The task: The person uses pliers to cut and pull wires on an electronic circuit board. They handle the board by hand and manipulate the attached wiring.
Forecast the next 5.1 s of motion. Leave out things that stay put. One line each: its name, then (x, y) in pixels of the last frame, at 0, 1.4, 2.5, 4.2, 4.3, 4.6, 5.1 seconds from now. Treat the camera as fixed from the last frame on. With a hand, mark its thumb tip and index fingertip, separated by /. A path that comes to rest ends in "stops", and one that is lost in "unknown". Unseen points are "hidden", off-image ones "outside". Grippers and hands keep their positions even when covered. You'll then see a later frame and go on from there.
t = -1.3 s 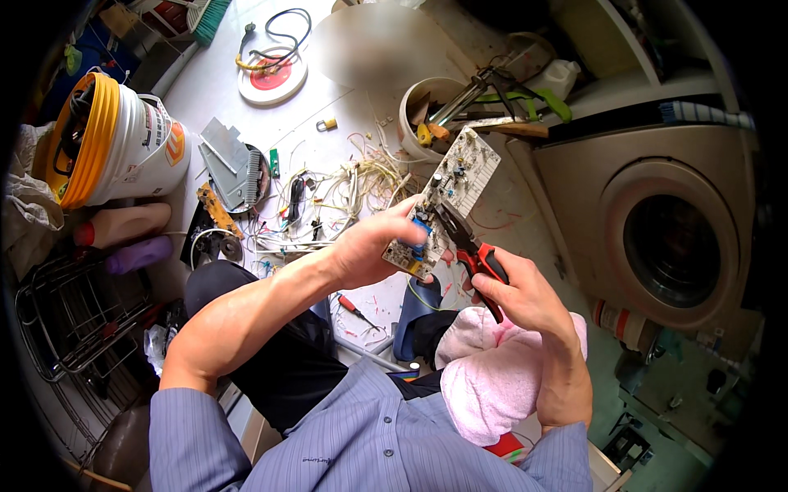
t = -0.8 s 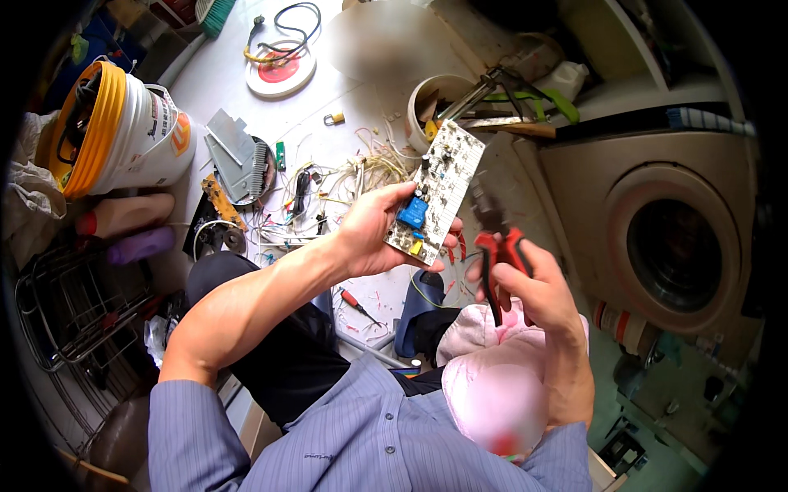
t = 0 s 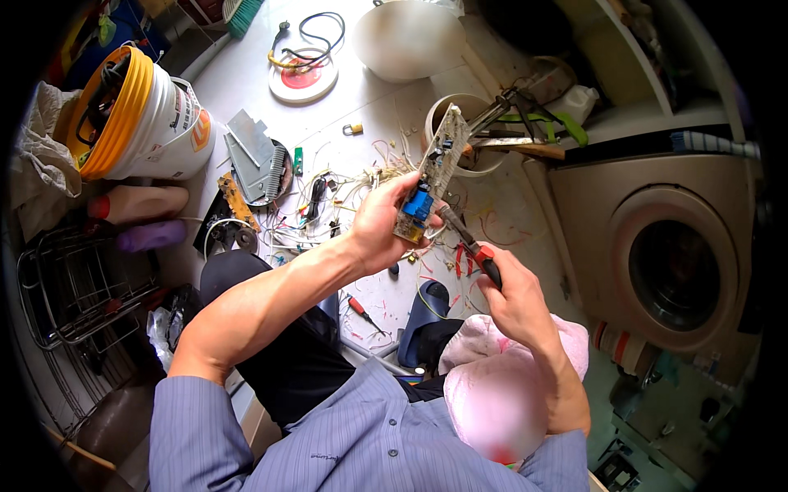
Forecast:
circuit board: (433, 172) (457, 184) (438, 173) (423, 172) (422, 172) (419, 177) (413, 178)
red and black pliers: (475, 250) (466, 257) (446, 258) (445, 244) (445, 244) (455, 246) (472, 252)
blue relay component: (419, 204) hidden hidden hidden hidden (406, 219) (426, 214)
left hand: (409, 174)/(439, 185) (440, 211)/(440, 181) (458, 180)/(447, 187) (436, 173)/(452, 168) (436, 173)/(452, 168) (435, 173)/(456, 171) (419, 149)/(456, 155)
right hand: (481, 281)/(477, 249) (474, 282)/(474, 249) (457, 283)/(460, 260) (462, 268)/(462, 247) (462, 268)/(463, 248) (475, 271)/(467, 240) (466, 275)/(467, 238)

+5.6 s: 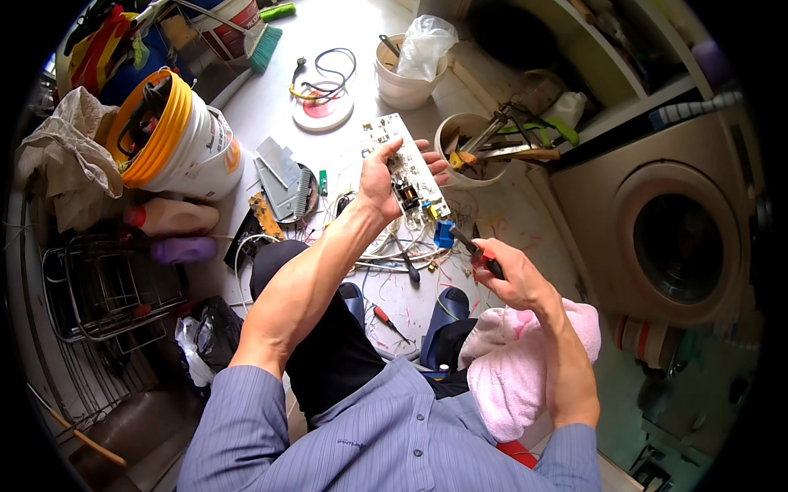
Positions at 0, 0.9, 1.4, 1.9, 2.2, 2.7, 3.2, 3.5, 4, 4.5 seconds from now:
circuit board: (405, 169) (394, 170) (403, 177) (420, 182) (417, 179) (399, 184) (396, 178) (400, 180) (413, 170) (419, 163)
red and black pliers: (480, 253) (474, 284) (490, 233) (469, 249) (478, 234) (457, 237) (449, 247) (451, 237) stops
blue relay component: (445, 234) (375, 342) stops
left hand: (397, 138)/(426, 143) (391, 133)/(410, 148) (384, 139)/(424, 154) (401, 139)/(451, 169) (395, 135)/(447, 162) (374, 144)/(417, 157) (368, 139)/(411, 153) (370, 141)/(415, 151) (386, 133)/(444, 153) (373, 131)/(448, 160)
right hand: (482, 277)/(471, 246) (495, 298)/(489, 291) (486, 250)/(490, 246) (464, 271)/(466, 266) (474, 251)/(461, 230) (450, 251)/(437, 255) (444, 261)/(448, 277) (447, 252)/(446, 268) (448, 256)/(449, 265) (449, 259)/(449, 264)

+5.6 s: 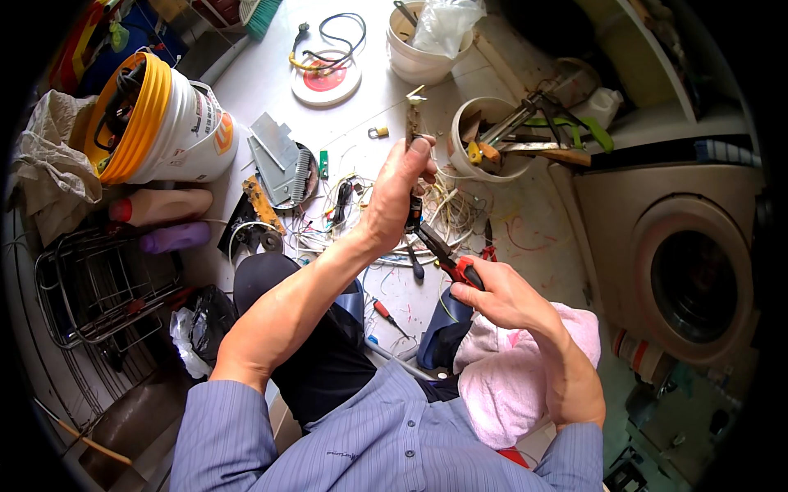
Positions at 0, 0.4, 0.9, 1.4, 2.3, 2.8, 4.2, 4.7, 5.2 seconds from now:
circuit board: (414, 160) (446, 167) (458, 184) (411, 154) (407, 174) (411, 179) (450, 169) (426, 162) (428, 167)
red and black pliers: (454, 266) (453, 267) (445, 270) (447, 260) (447, 290) (459, 282) (451, 264) (447, 260) (463, 272)
left hand: (415, 140)/(432, 144) (460, 194)/(448, 152) (470, 213)/(453, 158) (401, 136)/(434, 145) (370, 131)/(421, 148) (376, 139)/(421, 153) (456, 205)/(451, 155) (420, 150)/(440, 162) (407, 140)/(446, 164)
right hand: (457, 291)/(461, 278) (454, 289)/(457, 281) (437, 296)/(440, 291) (448, 273)/(455, 263) (446, 312)/(450, 303) (455, 304)/(457, 291) (447, 285)/(450, 277) (449, 276)/(453, 269) (469, 297)/(470, 286)

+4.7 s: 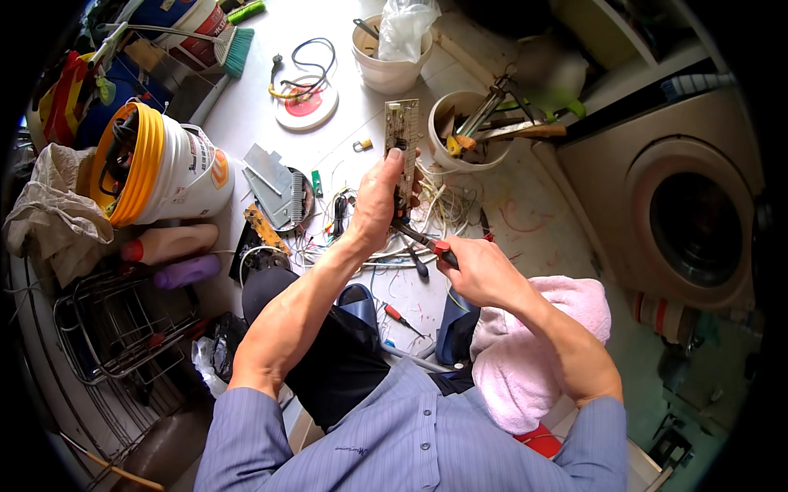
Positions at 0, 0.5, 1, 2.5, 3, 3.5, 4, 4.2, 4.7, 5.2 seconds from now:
circuit board: (401, 160) (405, 165) (412, 183) (413, 181) (409, 177) (403, 172) (399, 170) (399, 169) (403, 171) (390, 167)
red and black pliers: (440, 248) (454, 256) (469, 221) (453, 235) (453, 230) (456, 230) (449, 236) (449, 234) (451, 233) (453, 245)
left hand: (392, 150)/(416, 158) (380, 143)/(423, 159) (391, 154)/(434, 168) (412, 176)/(419, 199) (388, 152)/(431, 170) (380, 146)/(427, 163) (387, 155)/(412, 168) (389, 155)/(414, 174) (393, 151)/(419, 169) (370, 144)/(405, 157)
right hand: (444, 263)/(447, 256) (464, 278)/(464, 268) (484, 232)/(477, 212) (471, 244)/(472, 238) (449, 248)/(455, 244) (470, 246)/(466, 231) (467, 253)/(465, 241) (466, 249)/(466, 240) (461, 245)/(463, 238) (452, 262)/(457, 254)

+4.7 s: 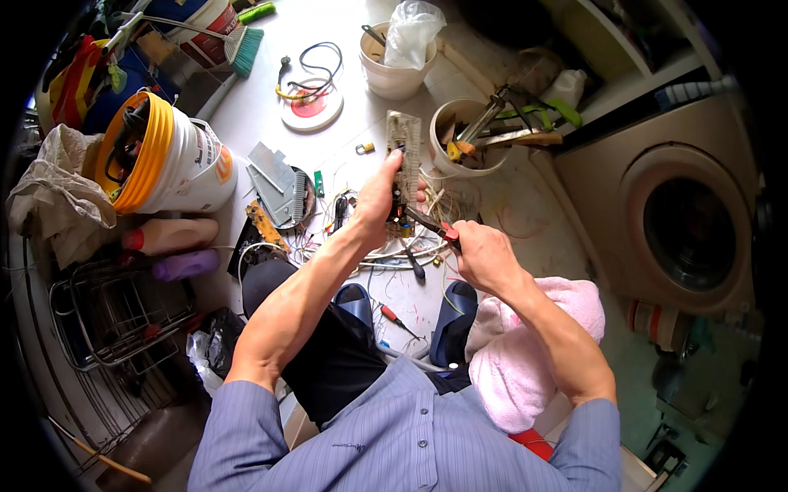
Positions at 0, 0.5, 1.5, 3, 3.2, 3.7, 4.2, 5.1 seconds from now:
circuit board: (404, 171) (391, 167) (413, 162) (398, 176) (404, 179) (413, 185) (424, 185) (414, 185)
red and black pliers: (448, 232) (451, 243) (438, 252) (461, 215) (454, 216) (449, 226) (445, 247) (464, 234)
left hand: (395, 151)/(418, 170) (373, 144)/(406, 157) (417, 175)/(413, 162) (372, 140)/(426, 172) (384, 142)/(429, 181) (411, 156)/(427, 196) (429, 180)/(427, 201) (382, 146)/(451, 178)
right hand: (458, 244)/(460, 238) (449, 258)/(454, 251) (437, 272)/(444, 266) (477, 232)/(468, 204) (475, 225)/(465, 195) (466, 229)/(463, 220) (454, 260)/(454, 252) (449, 251)/(440, 248)

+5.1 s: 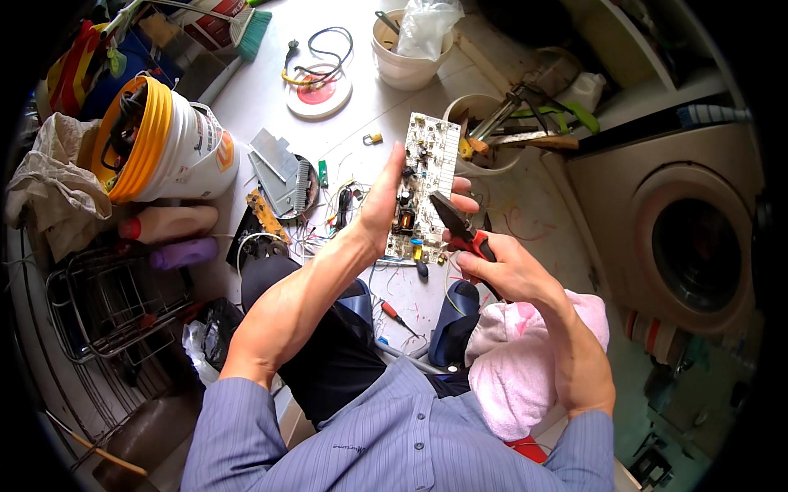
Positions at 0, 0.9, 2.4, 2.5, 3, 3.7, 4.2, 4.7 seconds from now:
circuit board: (426, 186) (427, 185) (424, 172) (429, 174) (446, 185) (451, 184) (448, 184) (463, 193)
red and black pliers: (475, 241) (476, 239) (472, 242) (475, 240) (487, 203) (497, 207) (491, 208) (506, 194)
left hand: (395, 142)/(465, 181) (398, 141)/(471, 176) (387, 133)/(455, 151) (391, 136)/(457, 148) (416, 146)/(462, 156) (454, 241)/(456, 203) (451, 243)/(458, 199) (463, 248)/(467, 209)
right hand: (459, 258)/(449, 253) (461, 261)/(461, 264) (463, 260)/(468, 268) (464, 259)/(468, 266) (458, 224)/(458, 215) (477, 223)/(483, 213) (473, 225)/(476, 212) (489, 209)/(489, 211)

